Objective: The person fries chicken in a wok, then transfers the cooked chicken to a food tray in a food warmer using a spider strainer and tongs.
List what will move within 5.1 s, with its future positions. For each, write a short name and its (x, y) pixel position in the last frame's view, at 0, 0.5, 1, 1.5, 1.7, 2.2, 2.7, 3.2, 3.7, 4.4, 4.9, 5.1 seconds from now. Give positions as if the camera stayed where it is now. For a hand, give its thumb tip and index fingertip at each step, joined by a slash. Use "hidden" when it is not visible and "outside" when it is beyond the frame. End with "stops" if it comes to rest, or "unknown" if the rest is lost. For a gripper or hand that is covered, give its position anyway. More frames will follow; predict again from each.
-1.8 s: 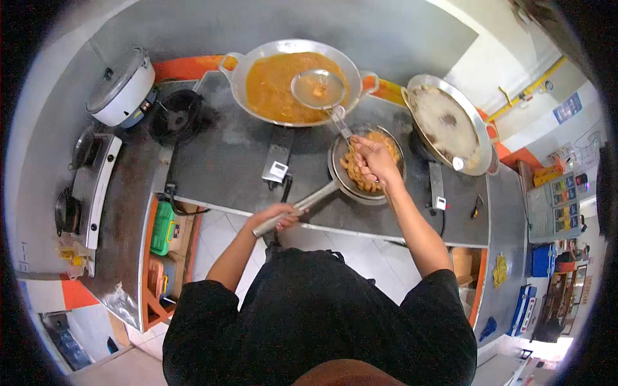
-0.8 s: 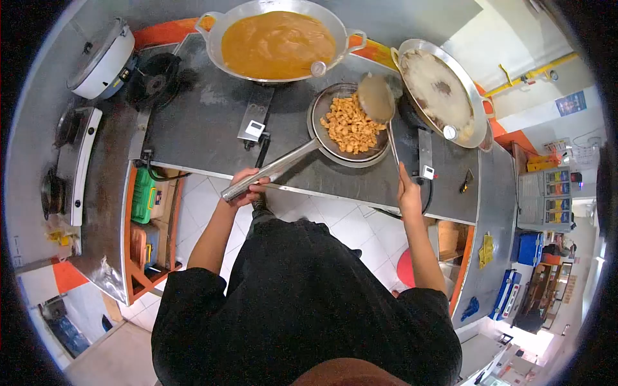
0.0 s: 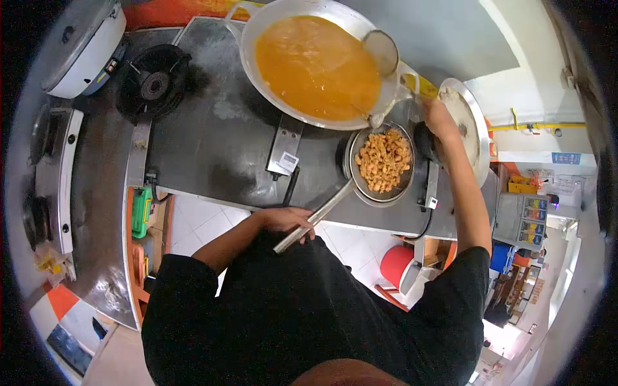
small mesh skimmer: (380, 54) (314, 77) (275, 43) (396, 56) (370, 75) (323, 77) (272, 52) (368, 73) (411, 145) (433, 174) (428, 167) (431, 177)
large long-handled strainer with fried chicken bits: (382, 161) (380, 162) (383, 157) (382, 161) (382, 161) (381, 165) (387, 163) (381, 166) (384, 164) (394, 161) stops
left hand: (313, 226)/(320, 226) (306, 213)/(311, 216) (306, 213)/(312, 217) (304, 213)/(311, 215) (305, 213)/(312, 215) (305, 214)/(310, 217) (305, 216)/(311, 217) (316, 227)/(319, 226) (336, 227)/(328, 226) (349, 238)/(338, 239) stops
right hand: (424, 105)/(416, 91) (370, 119)/(358, 113) (327, 110)/(320, 103) (435, 117)/(431, 107) (419, 130)/(404, 115) (374, 130)/(361, 119) (331, 130)/(320, 119) (413, 189)/(405, 174) (420, 232)/(424, 217) (433, 256)/(439, 247) (431, 252)/(438, 243) (434, 257)/(441, 249)

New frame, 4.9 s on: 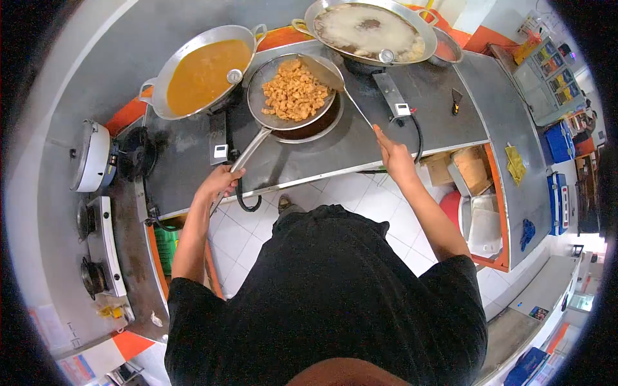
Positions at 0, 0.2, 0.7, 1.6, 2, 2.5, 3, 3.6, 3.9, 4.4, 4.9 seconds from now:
small mesh skimmer: (323, 71) (331, 77) (330, 120) (323, 106) stops
left hand: (245, 169)/(236, 176) (244, 170)/(236, 177) (242, 168)/(233, 174) (249, 174)/(244, 171) (302, 193)/(304, 176) (295, 285)/(284, 290) (346, 305)/(340, 300) (291, 198)/(286, 190) (257, 167)/(247, 170) (262, 174)/(256, 178) (272, 171)/(266, 175)
right hand: (382, 145)/(376, 127) (389, 149)/(384, 130) (409, 160)/(391, 144) (393, 250)/(400, 235) (361, 344)/(368, 342) (391, 327)/(399, 322) (366, 358)/(367, 355) (424, 321)/(421, 318) (415, 297)/(413, 296) (405, 269)/(403, 267) (439, 184)/(445, 175)

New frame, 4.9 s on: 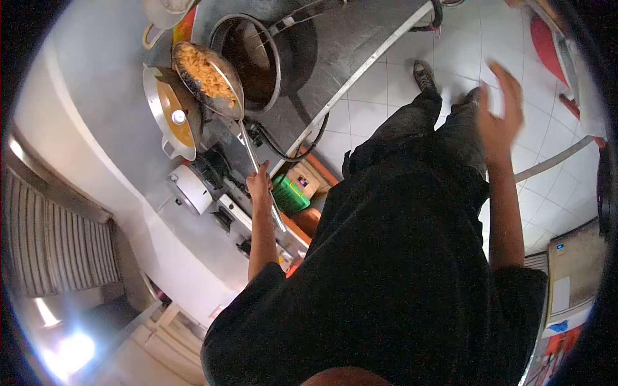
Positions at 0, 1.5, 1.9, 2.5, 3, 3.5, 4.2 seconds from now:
large long-handled strainer with fried chicken bits: (208, 78) (220, 72) stops
left hand: (266, 163)/(263, 172) (254, 157)/(255, 167) (308, 146)/(300, 134) (429, 191)/(425, 183) (441, 133)/(437, 123) unknown
right hand: (483, 83)/(489, 62) (292, 27)/(270, 8) (522, 103)/(527, 92) (526, 234)/(521, 236) (585, 148)/(582, 137) (585, 119)/(581, 111) unknown

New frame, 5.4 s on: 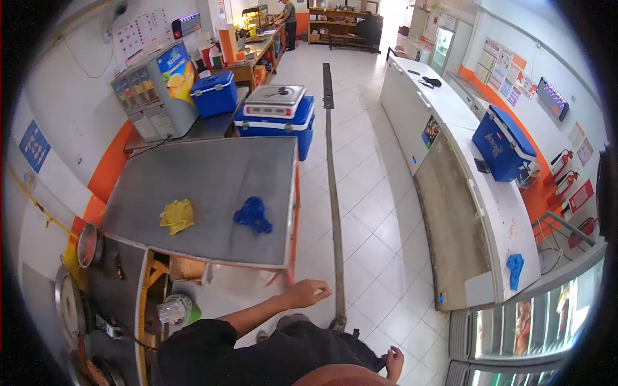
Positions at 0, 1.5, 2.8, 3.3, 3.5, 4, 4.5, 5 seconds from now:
left hand: (327, 296)/(331, 294) (347, 68)/(349, 72) (302, 55)/(302, 57) (298, 43)/(297, 45) (300, 23)/(300, 25) (300, 4)/(300, 4) (291, 5)/(292, 5) (282, 21)/(282, 22)
right hand: (390, 352)/(391, 347) (396, 102)/(398, 102) (329, 50)/(329, 51) (328, 48)/(329, 49) (337, 44)/(336, 45) (305, 0)/outside (295, 2)/(293, 0) (293, 16)/(292, 17)

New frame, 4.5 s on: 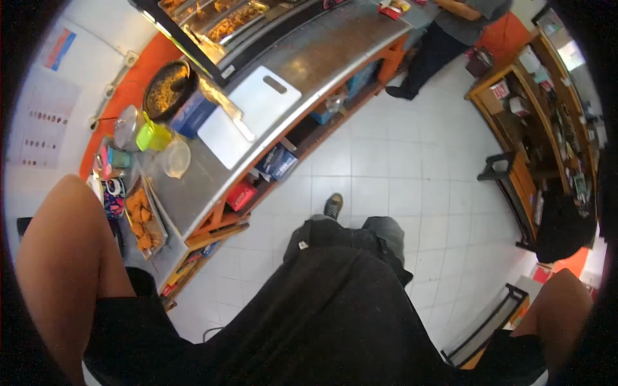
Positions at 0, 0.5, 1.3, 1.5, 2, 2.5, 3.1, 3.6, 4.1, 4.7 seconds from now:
left hand: outside/(332, 379) (331, 95)/(331, 93) (378, 201)/(369, 206) (377, 182)/(370, 187) (371, 156)/(369, 155) (356, 147)/(354, 149) (293, 185)/(299, 192) (273, 161)/(278, 165) (310, 159)/(311, 163) (307, 156)/(308, 160)

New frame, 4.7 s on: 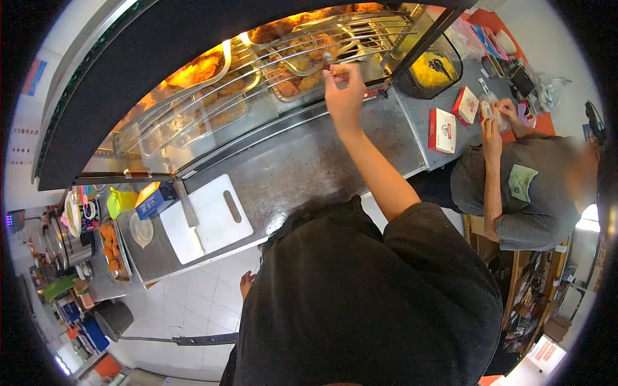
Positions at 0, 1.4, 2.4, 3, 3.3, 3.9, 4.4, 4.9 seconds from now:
sliding glass door of food warmer: (280, 75) (219, 114) stops
deep steel tray of fried chicken: (297, 83) (303, 81) (322, 99) (340, 130) (349, 164) (308, 181) (294, 177) (294, 177)
right hand: (328, 72)/(335, 69) (313, 93)/(320, 89) (346, 118)/(350, 118) (366, 165)/(366, 163) (382, 197)/(380, 192) (354, 178)/(355, 164) (373, 235)/(374, 233) (297, 253)/(302, 246)

